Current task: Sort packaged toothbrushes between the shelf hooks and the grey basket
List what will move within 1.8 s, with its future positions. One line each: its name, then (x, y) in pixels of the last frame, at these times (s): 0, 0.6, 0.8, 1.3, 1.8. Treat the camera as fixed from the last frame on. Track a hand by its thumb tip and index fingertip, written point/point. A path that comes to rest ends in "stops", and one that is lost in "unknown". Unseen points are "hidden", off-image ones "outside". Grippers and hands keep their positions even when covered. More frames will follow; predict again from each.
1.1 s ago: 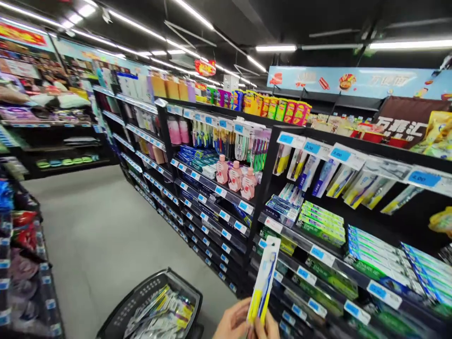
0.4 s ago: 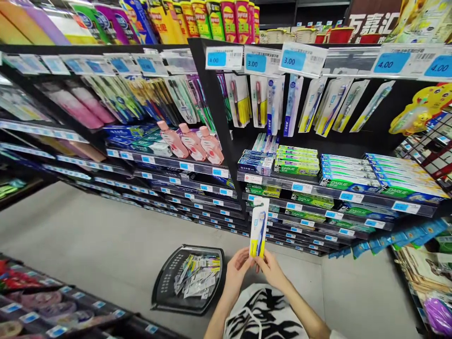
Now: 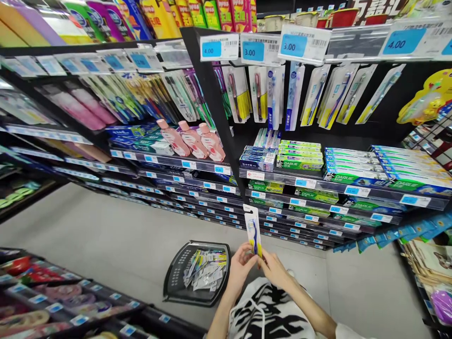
blue toothbrush in white and yellow pack: (253, 231) (241, 229) (240, 232) (252, 228) (253, 228)
left hand: (256, 256)/(252, 251) (251, 253)/(248, 245) stops
right hand: (256, 257)/(250, 250) (254, 265)/(251, 242) (255, 258)/(253, 245) (256, 254)/(252, 253) (262, 248)/(255, 254)

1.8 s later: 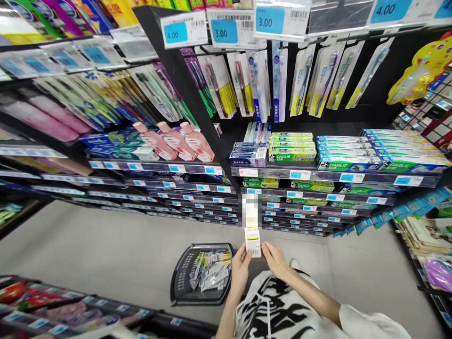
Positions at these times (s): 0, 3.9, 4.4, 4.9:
right hand: (262, 245)/(256, 251) (295, 144)/(297, 136) unknown

